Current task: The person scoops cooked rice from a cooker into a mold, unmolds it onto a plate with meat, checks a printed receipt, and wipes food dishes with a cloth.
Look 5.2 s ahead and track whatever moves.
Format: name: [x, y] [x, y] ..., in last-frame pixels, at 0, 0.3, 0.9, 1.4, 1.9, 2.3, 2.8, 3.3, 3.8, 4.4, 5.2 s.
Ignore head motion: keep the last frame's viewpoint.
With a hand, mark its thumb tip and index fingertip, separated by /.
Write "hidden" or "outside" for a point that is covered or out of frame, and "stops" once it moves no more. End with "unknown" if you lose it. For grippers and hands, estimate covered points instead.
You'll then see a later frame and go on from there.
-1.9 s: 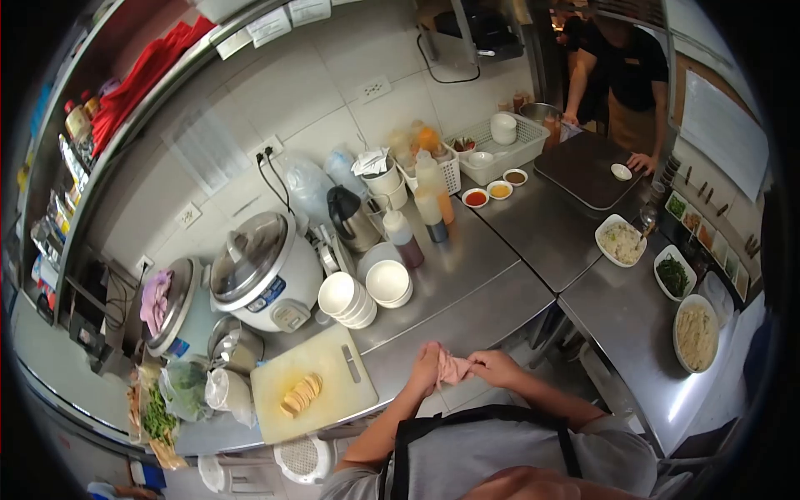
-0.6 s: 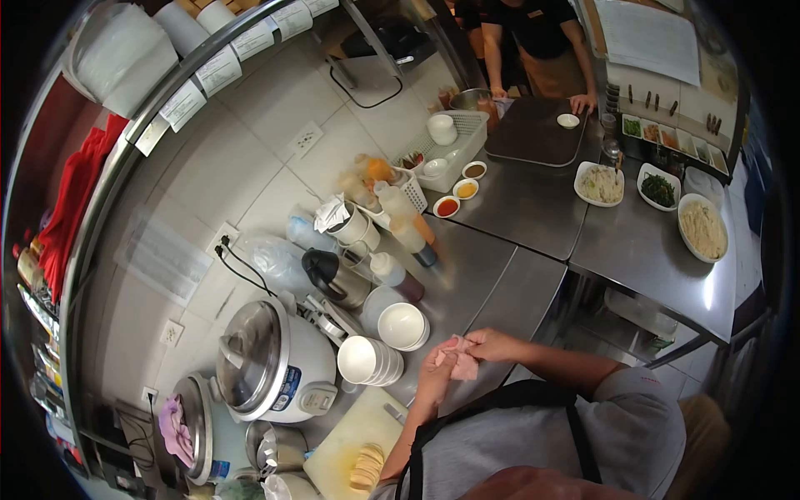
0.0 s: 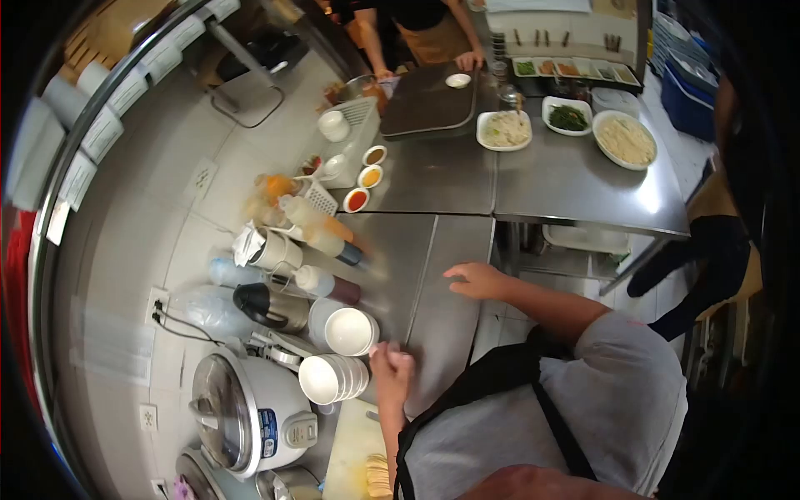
pink cloth: [392, 355] [397, 359] [392, 353] [387, 348] [392, 342] [393, 342] [403, 344] [413, 347] [413, 347] [396, 355] [483, 249]
white bowl of stir-fried noodles: hidden hidden hidden hidden hidden hidden [566, 165] [566, 165] [559, 172] [460, 227] [403, 256]
left hand: [409, 357]/[388, 347] [433, 366]/[406, 346] [412, 357]/[385, 352] [414, 344]/[384, 355] [408, 342]/[379, 351] [415, 343]/[384, 347] [405, 285]/[366, 275] [541, 213]/[529, 210] [552, 206]/[536, 198] [428, 313]/[399, 310] [478, 256]/[473, 239]
right hand: [454, 291]/[449, 277] [461, 297]/[451, 281] [434, 350]/[420, 355] [419, 286]/[401, 279] [427, 282]/[405, 273] [427, 283]/[406, 271] [506, 252]/[494, 228] [604, 192]/[606, 186] [586, 186]/[580, 176] [495, 225]/[490, 219] [477, 232]/[481, 235]

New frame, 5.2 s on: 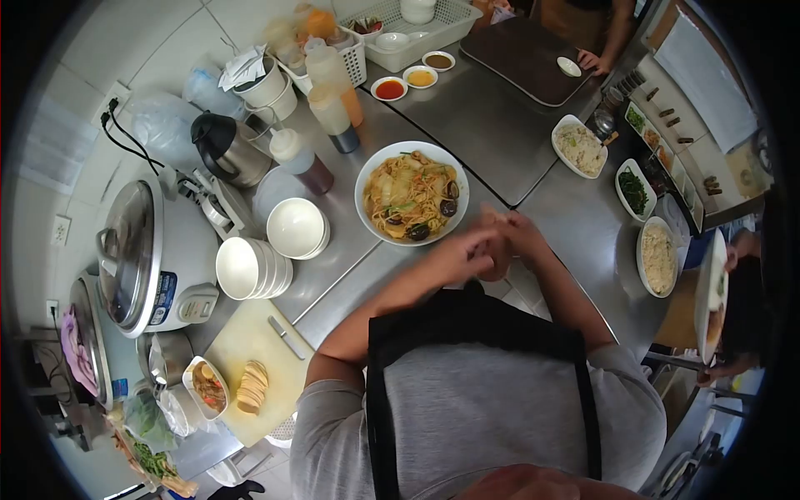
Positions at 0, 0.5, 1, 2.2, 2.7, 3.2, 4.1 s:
pink cloth: [492, 247] [481, 152] [397, 144] [480, 176] [480, 166] [485, 181] [485, 199]
white bowl of stir-fried noodles: [411, 194] [414, 194] [413, 197] [410, 187] [418, 186] [420, 185] [429, 189]
left hand: [487, 256]/[493, 233] [376, 156]/[374, 160] [372, 156]/[372, 160] [359, 165]/[360, 166] [363, 162]/[363, 162] [367, 163]/[367, 163] [382, 203]/[390, 207]
right hand: [496, 222]/[494, 225] [473, 152]/[470, 151] [396, 142]/[395, 142] [446, 147]/[453, 153] [447, 129]/[442, 127] [459, 158]/[461, 154] [482, 194]/[484, 193]

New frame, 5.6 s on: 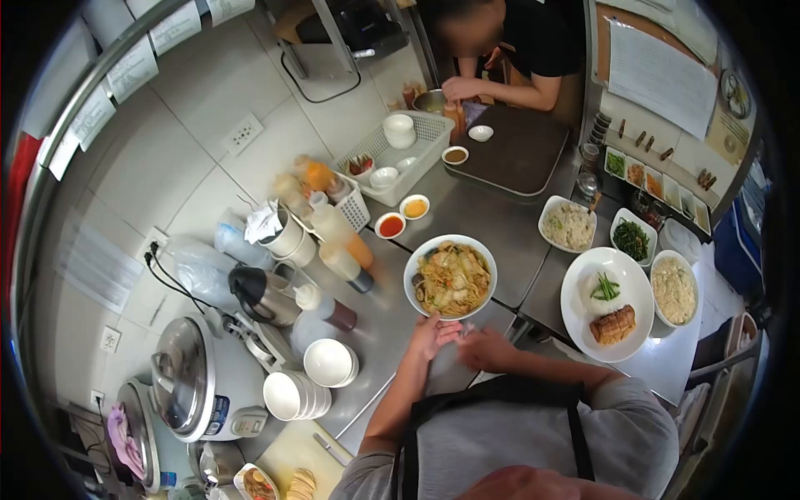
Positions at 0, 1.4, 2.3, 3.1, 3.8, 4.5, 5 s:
pink cloth: [468, 332] [459, 312] stops
white bowl of stir-fried noodles: [450, 278] [480, 229] stops
small metal garnish spoon: hidden hidden [620, 166] [561, 151] [627, 155] [639, 175] [633, 165]
left hand: [435, 310]/[445, 311] [417, 309]/[407, 301] [423, 307]/[414, 302] stops
right hand: [470, 365]/[467, 359] [597, 163]/[599, 165] [624, 170]/[624, 171] [585, 161]/[582, 159] [640, 157]/[640, 158] [643, 180]/[643, 180] [641, 162]/[642, 162]

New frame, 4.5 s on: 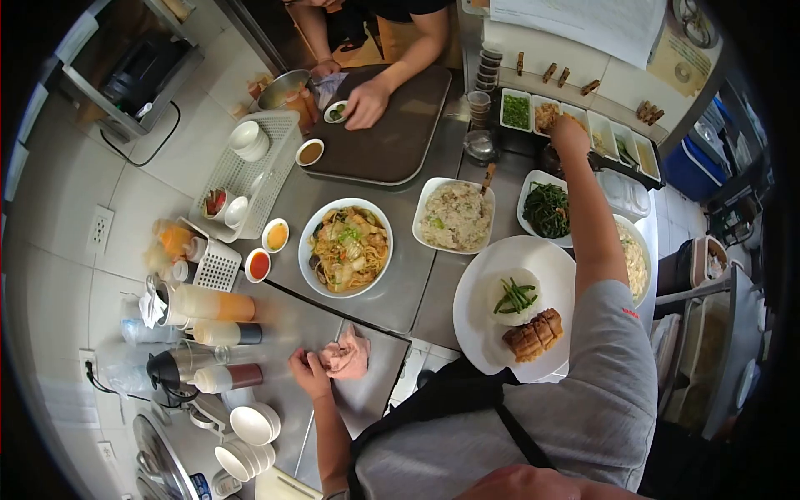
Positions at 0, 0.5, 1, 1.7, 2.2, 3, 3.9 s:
yellowish squeeze bottle of dark sauce: [226, 334] [226, 334] [226, 334] [226, 334] [226, 334] [226, 334] [582, 325]
small metal garnish spoon: [552, 121] [541, 117] [352, 224] [551, 118] hidden hidden hidden
right hand: [559, 128]/[560, 127] [553, 110]/[554, 110] [377, 219]/[375, 214] [570, 119]/[575, 121] [541, 115]/[546, 116] [225, 351]/[220, 315] [574, 331]/[566, 297]

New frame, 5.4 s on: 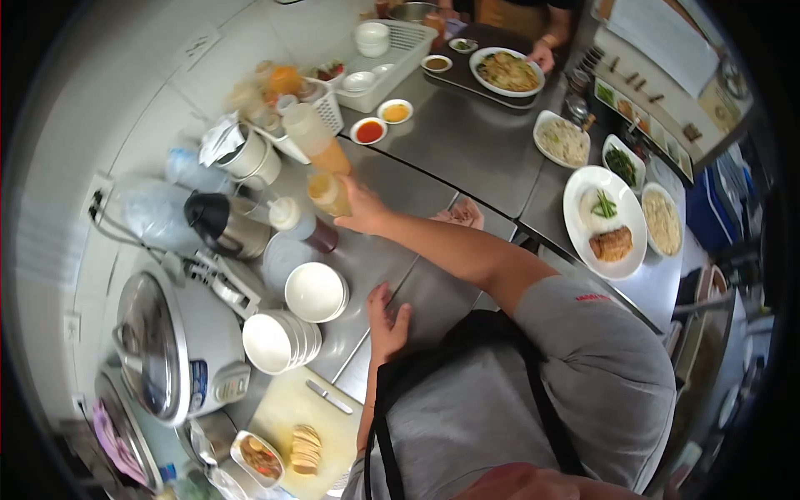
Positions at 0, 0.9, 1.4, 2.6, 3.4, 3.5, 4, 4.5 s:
pink cloth: [461, 215] [638, 304] [647, 280] [440, 191] [492, 270] [528, 237] [535, 211] [517, 208]
white plate with pork, rice and green beans: [605, 222] [605, 222] [586, 231] [424, 245] stops
left hand: [407, 307]/[386, 285] [568, 250]/[564, 248] [557, 258]/[551, 249] [372, 284]/[382, 281] stops
right hand: [336, 222]/[339, 173] [649, 287]/[646, 282] [658, 254]/[649, 258] [449, 202]/[445, 200] [493, 264]/[494, 266] [514, 245]/[508, 251] [506, 218]/[507, 220] [483, 220]/[484, 226]

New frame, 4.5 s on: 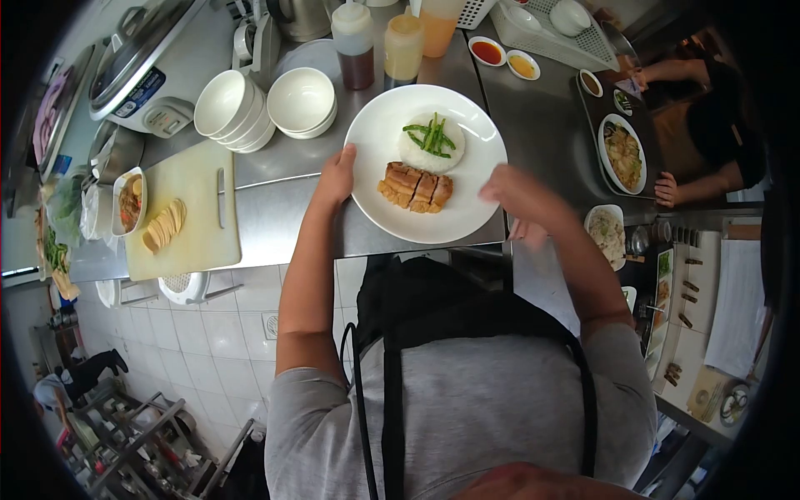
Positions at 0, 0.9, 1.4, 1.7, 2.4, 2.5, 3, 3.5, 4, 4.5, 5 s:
pink cloth: [526, 229] [500, 120] [521, 216] [538, 170] [538, 223] [568, 237] [464, 204] hidden hidden hidden hidden
white plate with pork, rice and green beans: [425, 164] [438, 179] [448, 173] [463, 166] [489, 165] [493, 162] [498, 161] [505, 161] [553, 144] [570, 144] [570, 144]
left hand: [352, 143]/[360, 151] [384, 121]/[378, 111] [388, 118]/[387, 122] [392, 144]/[400, 150] [445, 197]/[458, 204] [449, 195]/[470, 208] [401, 149]/[443, 179] [430, 149]/[453, 174] [509, 131]/[516, 158] [574, 45]/[553, 50] unknown
right hand: [493, 201]/[488, 206] [503, 126]/[494, 123] [525, 222]/[522, 222] [541, 179]/[538, 176] [533, 228]/[533, 231] [518, 238]/[518, 241] [469, 213]/[466, 208] [483, 237]/[477, 231] [546, 213]/[543, 211] [556, 248]/[556, 246] [559, 245]/[563, 246]

